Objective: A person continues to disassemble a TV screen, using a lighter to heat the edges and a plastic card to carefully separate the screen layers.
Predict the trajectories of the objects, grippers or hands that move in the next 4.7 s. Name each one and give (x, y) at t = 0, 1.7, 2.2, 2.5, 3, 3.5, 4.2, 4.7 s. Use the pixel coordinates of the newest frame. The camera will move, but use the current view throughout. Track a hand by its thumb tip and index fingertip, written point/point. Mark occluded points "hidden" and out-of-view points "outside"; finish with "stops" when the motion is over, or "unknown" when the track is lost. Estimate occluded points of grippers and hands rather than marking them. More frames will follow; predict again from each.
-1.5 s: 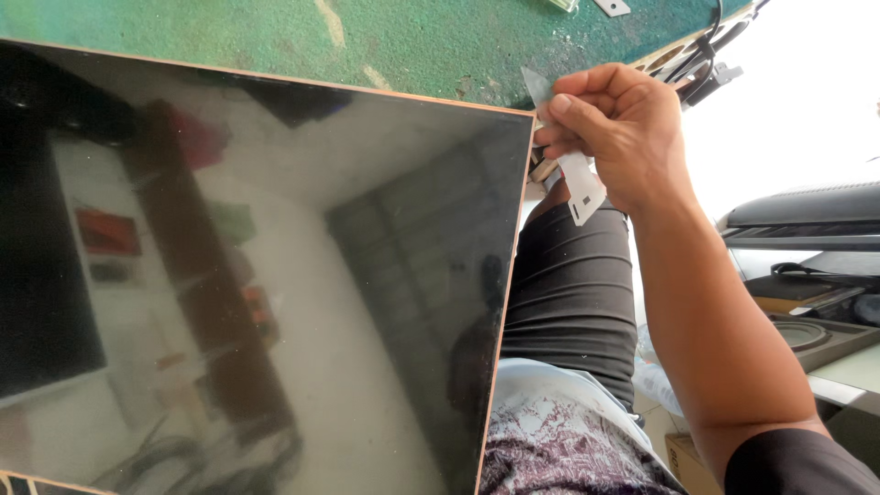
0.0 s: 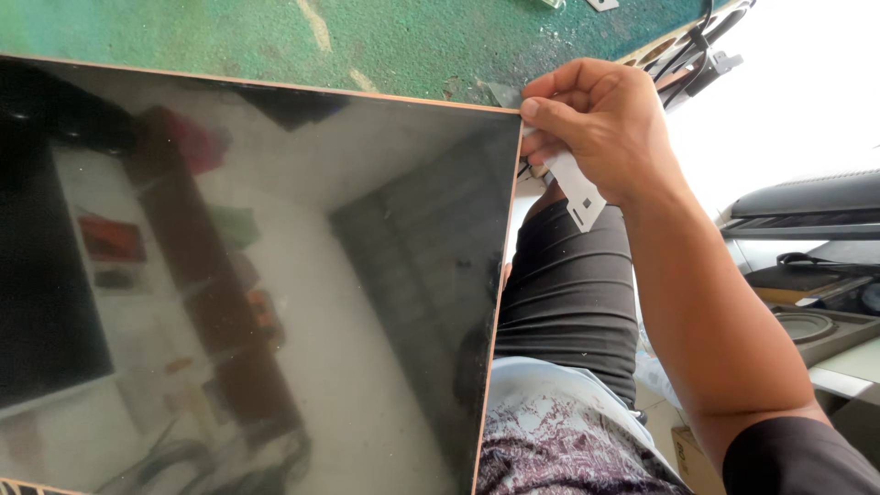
thin translucent white plastic card: (553, 157) (555, 201) (558, 202) (548, 187) (554, 233) (568, 223) (566, 206) (560, 196)
right hand: (521, 113)/(530, 110) (539, 187)/(537, 162) (544, 190)/(541, 162) (529, 149)/(525, 135) (541, 199)/(536, 179) (537, 192)/(531, 180) (535, 180)/(537, 176) (543, 179)/(543, 171)

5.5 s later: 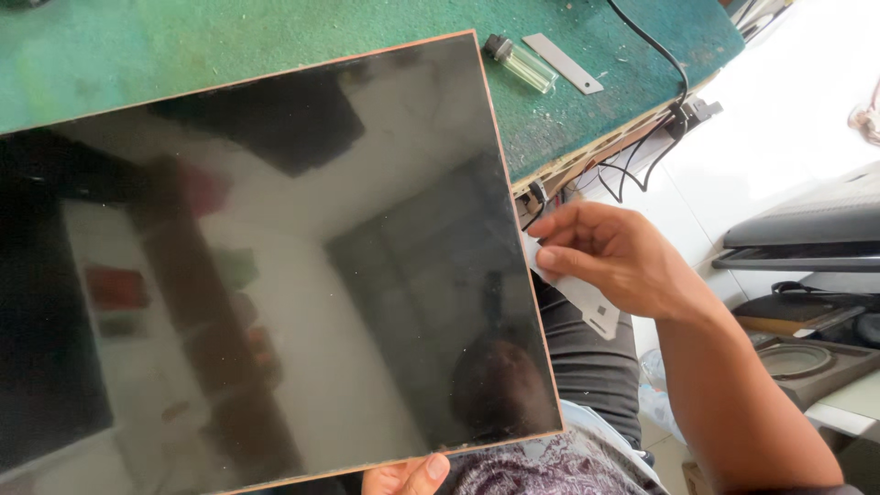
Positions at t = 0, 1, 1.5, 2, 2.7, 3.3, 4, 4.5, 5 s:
glossy black TV screen panel: (241, 282) (230, 286) (277, 272) (230, 322) (40, 399) (22, 389) (180, 321) stops
thin translucent white plastic card: (562, 279) (558, 300) (614, 282) (501, 307) (382, 264) (375, 276) (511, 357) (510, 333) (474, 289)
left hand: (443, 465)/(439, 429) (273, 470)/(252, 409) (332, 402)/(326, 443) (311, 440)/(298, 432) outside outside outside/(329, 493) outside outside/(330, 493)
right hand: (547, 262)/(536, 247) (535, 258)/(520, 218) (574, 218)/(557, 178) (521, 312)/(503, 267) (373, 253)/(364, 235) (367, 258)/(357, 241) (505, 336)/(494, 311) (489, 302)/(483, 282) (484, 279)/(501, 301)

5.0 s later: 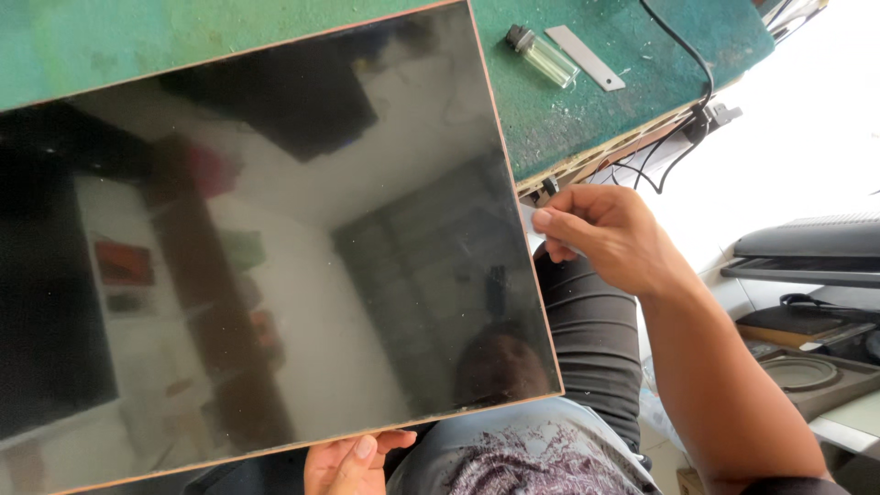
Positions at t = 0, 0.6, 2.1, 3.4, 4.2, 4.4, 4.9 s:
thin translucent white plastic card: (531, 227) (528, 227) (560, 289) (569, 238) stops
clear lighter with black top: (542, 56) (542, 56) (542, 56) (648, 118) (588, 208) (579, 203) (606, 303)
left hand: (373, 449)/(371, 425) (373, 450)/(372, 425) (374, 448)/(373, 422) (344, 468)/(340, 432) (336, 472)/(338, 443) (338, 471)/(341, 453) (341, 481)/(327, 448)
right hand: (537, 223)/(549, 245) (528, 216)/(538, 237) (545, 266)/(558, 285) (662, 120)/(643, 127) (555, 245)/(545, 236) (550, 237)/(541, 228) (638, 317)/(574, 339)

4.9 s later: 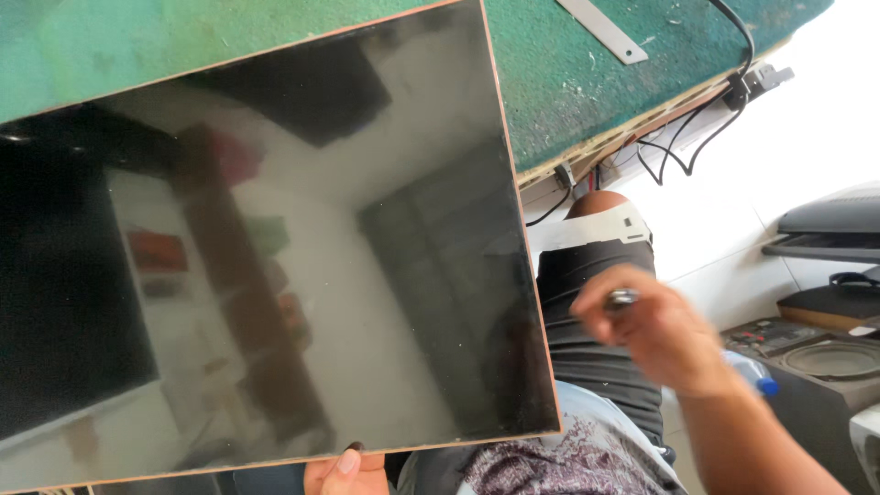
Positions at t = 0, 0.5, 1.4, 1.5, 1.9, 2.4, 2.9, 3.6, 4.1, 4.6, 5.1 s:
clear lighter with black top: (620, 301) (549, 304) (548, 296) (547, 294) (547, 295) (543, 278) (542, 271) (549, 293) (555, 309) (555, 314) (557, 319)
left hand: (355, 469)/(342, 437) (411, 466)/(426, 443) (407, 460)/(414, 443) (407, 461)/(413, 442) (408, 462)/(415, 451) stops
right hand: (656, 316)/(587, 335) (561, 298)/(536, 322) (556, 287)/(544, 313) (553, 284)/(541, 308) (548, 282)/(552, 311) (547, 269)/(544, 301) (544, 262)/(553, 292) (558, 281)/(536, 312) (562, 296)/(550, 331) (562, 302)/(564, 336) (563, 307)/(559, 342)

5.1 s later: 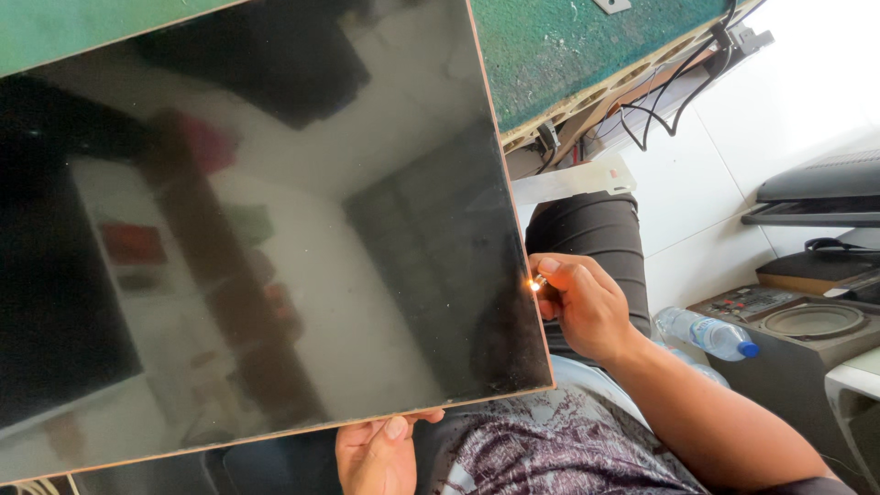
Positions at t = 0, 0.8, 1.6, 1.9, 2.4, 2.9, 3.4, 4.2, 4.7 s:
glossy black TV screen panel: (243, 228) (248, 219) (252, 217) (254, 218) (258, 217) (261, 216) stops
clear lighter with black top: (542, 285) (551, 286) (556, 299) (560, 306) (565, 314) (568, 322) (569, 331) stops
left hand: (401, 431)/(407, 423) (406, 420)/(412, 406) (407, 414)/(419, 410) (407, 410)/(420, 395) (409, 404)/(425, 396) (409, 400)/(426, 388) stops
right hand: (548, 274)/(544, 309) (554, 276)/(559, 311) (562, 290)/(559, 327) (566, 294)/(561, 335) (573, 302)/(568, 342) (574, 311)/(570, 349) (576, 316)/(546, 359) (574, 321)/(548, 362) (577, 321)/(553, 362)

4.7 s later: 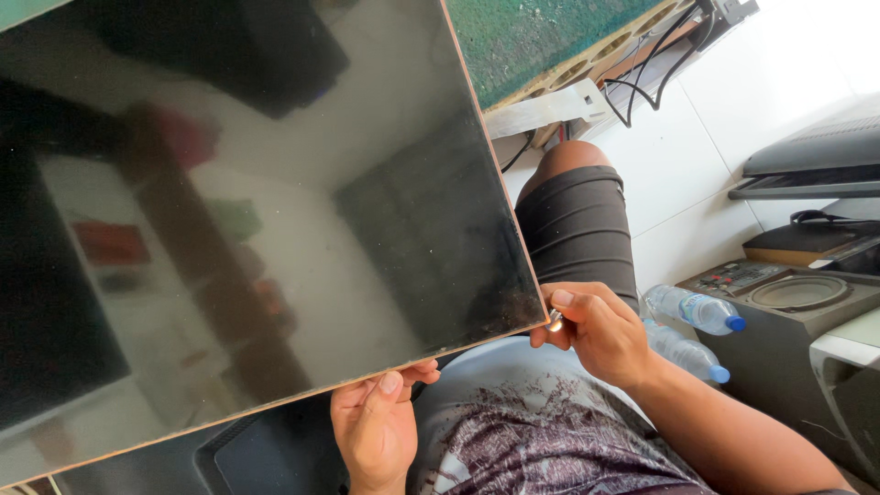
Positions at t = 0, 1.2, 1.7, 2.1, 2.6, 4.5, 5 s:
glossy black TV screen panel: (230, 206) (289, 187) (265, 209) (274, 213) (258, 227) (214, 217) (213, 208)
thin translucent white plastic card: (529, 114) (529, 114) (529, 114) (529, 114) (529, 114) (491, 158) (520, 203)
clear lighter with black top: (555, 320) (558, 288) (569, 283) (584, 264) (578, 263) outside hidden
left hand: (394, 388)/(412, 375) (497, 357)/(501, 326) (513, 352)/(519, 333) (515, 330)/(522, 313) (485, 337)/(506, 338) (434, 396)/(464, 405) (423, 406)/(450, 413)
right hand: (560, 304)/(538, 347) (524, 321)/(533, 324) (545, 311)/(545, 318) (559, 293)/(561, 300) (555, 297)/(573, 296) (532, 179)/(523, 157) (528, 208)/(542, 230)

